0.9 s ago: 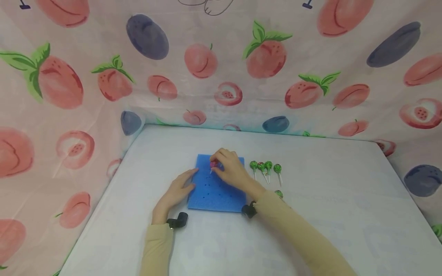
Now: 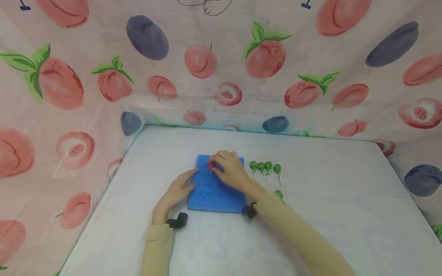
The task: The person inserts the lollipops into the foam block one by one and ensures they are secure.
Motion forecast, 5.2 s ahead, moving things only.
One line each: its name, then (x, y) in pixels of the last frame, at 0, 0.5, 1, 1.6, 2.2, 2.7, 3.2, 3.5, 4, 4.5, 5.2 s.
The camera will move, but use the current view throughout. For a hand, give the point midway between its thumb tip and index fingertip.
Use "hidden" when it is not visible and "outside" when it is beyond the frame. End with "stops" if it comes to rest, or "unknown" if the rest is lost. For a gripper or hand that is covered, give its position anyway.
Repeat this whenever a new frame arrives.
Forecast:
green lollipop: (278, 194) (278, 194) (278, 194) (278, 194) (278, 194) (277, 194) (277, 193) (277, 186) (268, 175) (251, 171) (231, 164)
right hand: (211, 165) (218, 169) (235, 177) (264, 187) (275, 192) (275, 195) (275, 194) (275, 187) (266, 176) (250, 169) (230, 165)

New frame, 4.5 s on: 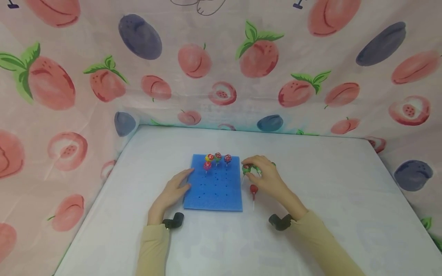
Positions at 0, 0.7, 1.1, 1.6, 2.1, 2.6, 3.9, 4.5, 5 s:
green lollipop: (247, 169) (226, 164) (221, 163) (219, 163) stops
right hand: (246, 168) (225, 164) (220, 164) (217, 163) (218, 164) (215, 165) (231, 168) (249, 177) (252, 184)

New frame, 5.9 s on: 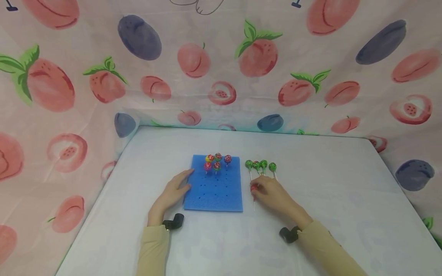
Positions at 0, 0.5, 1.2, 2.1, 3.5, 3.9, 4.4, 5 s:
red lollipop: (254, 187) (253, 182) (243, 171) (231, 164) stops
right hand: (252, 188) (251, 183) (242, 171) (230, 164) (228, 168) (230, 168) (236, 167) (251, 168)

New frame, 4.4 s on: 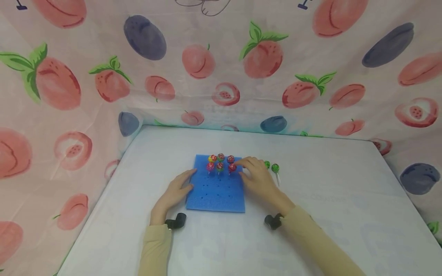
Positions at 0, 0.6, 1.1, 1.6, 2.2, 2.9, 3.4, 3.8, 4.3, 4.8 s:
green lollipop: (275, 168) (275, 168) (275, 168) (275, 168) (276, 167) (276, 168) (274, 168) (266, 169) (253, 170) (239, 170)
right hand: (239, 168) (254, 169) (266, 169) (274, 165) (275, 167) (276, 167) (274, 167) (266, 168) (253, 169) (240, 168)

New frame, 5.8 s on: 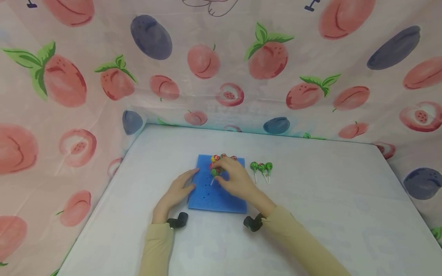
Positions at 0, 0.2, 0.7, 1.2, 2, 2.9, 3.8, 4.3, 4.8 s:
right hand: (214, 172) (212, 175) (211, 176) (210, 176) (209, 179) (232, 177) (261, 174) (266, 168) (267, 164)

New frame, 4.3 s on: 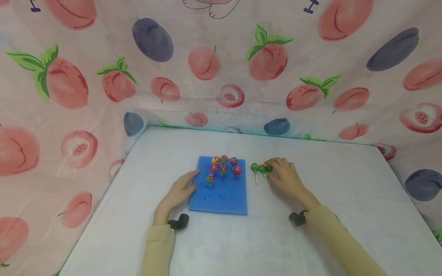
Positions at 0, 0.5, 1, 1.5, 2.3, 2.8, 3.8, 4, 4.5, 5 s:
green lollipop: (269, 168) (269, 167) (270, 167) (274, 168) (270, 170) (256, 172) (225, 174) (224, 175) (223, 178) (222, 181)
right hand: (267, 169) (267, 165) (269, 167) (273, 168) (269, 169) (255, 172) (224, 176) (223, 176) (221, 179) (220, 182)

